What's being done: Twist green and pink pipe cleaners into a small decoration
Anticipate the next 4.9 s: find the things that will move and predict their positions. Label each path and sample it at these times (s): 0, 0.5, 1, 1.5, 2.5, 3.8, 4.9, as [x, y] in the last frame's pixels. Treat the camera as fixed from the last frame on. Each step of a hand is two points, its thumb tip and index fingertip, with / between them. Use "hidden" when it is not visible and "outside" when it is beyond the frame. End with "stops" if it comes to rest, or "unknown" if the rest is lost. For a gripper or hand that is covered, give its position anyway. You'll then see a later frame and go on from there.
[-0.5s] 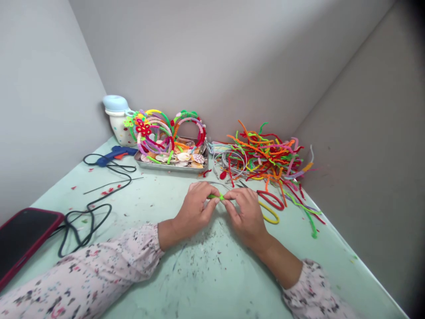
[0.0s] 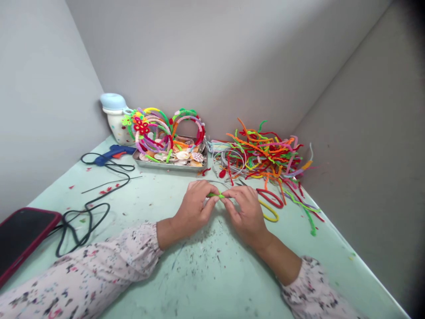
green pipe cleaner: [220, 196] [220, 197] [221, 198] [221, 200] [224, 204] [220, 209] [221, 202]
right hand: [225, 199]/[223, 195] [226, 199]/[224, 196] [227, 199]/[224, 198] [230, 198]/[225, 201] [230, 197]/[226, 206] [229, 197]/[225, 203] [224, 200]/[224, 195]

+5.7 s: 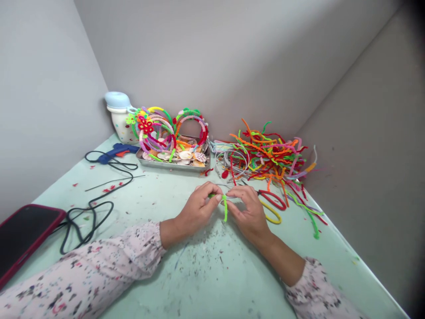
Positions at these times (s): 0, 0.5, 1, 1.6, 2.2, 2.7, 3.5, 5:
green pipe cleaner: [225, 204] [227, 202] [228, 200] [228, 198] [226, 193] stops
right hand: [227, 201]/[227, 196] [227, 200]/[227, 197] [226, 202]/[227, 200] [225, 203]/[230, 206] [227, 202]/[231, 199] [228, 202]/[228, 199] [226, 202]/[227, 202] [230, 200]/[227, 195]

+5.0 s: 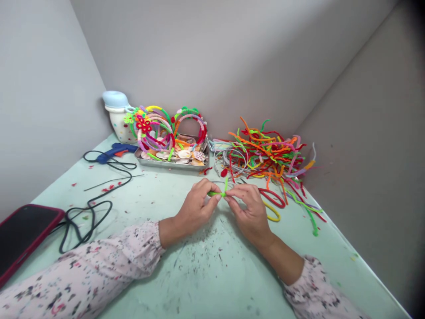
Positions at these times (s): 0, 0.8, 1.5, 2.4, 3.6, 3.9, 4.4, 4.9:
green pipe cleaner: [223, 192] [222, 193] [222, 195] [223, 199] stops
right hand: [229, 198]/[226, 194] [228, 198]/[226, 194] [229, 198]/[226, 195] [231, 198]/[227, 200] [233, 196]/[227, 203] [232, 196]/[227, 204] [232, 196]/[228, 204] [231, 196]/[228, 198]

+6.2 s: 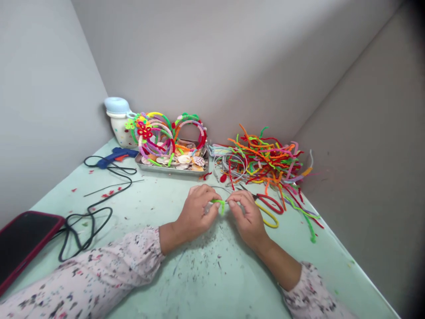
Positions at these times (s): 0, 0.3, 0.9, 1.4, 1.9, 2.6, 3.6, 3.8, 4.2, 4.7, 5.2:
right hand: [232, 203]/[228, 204] [230, 205]/[226, 200] [225, 206]/[225, 202] [226, 207]/[226, 203] [225, 207]/[226, 206] [224, 208]/[227, 208] [226, 207]/[229, 202] stops

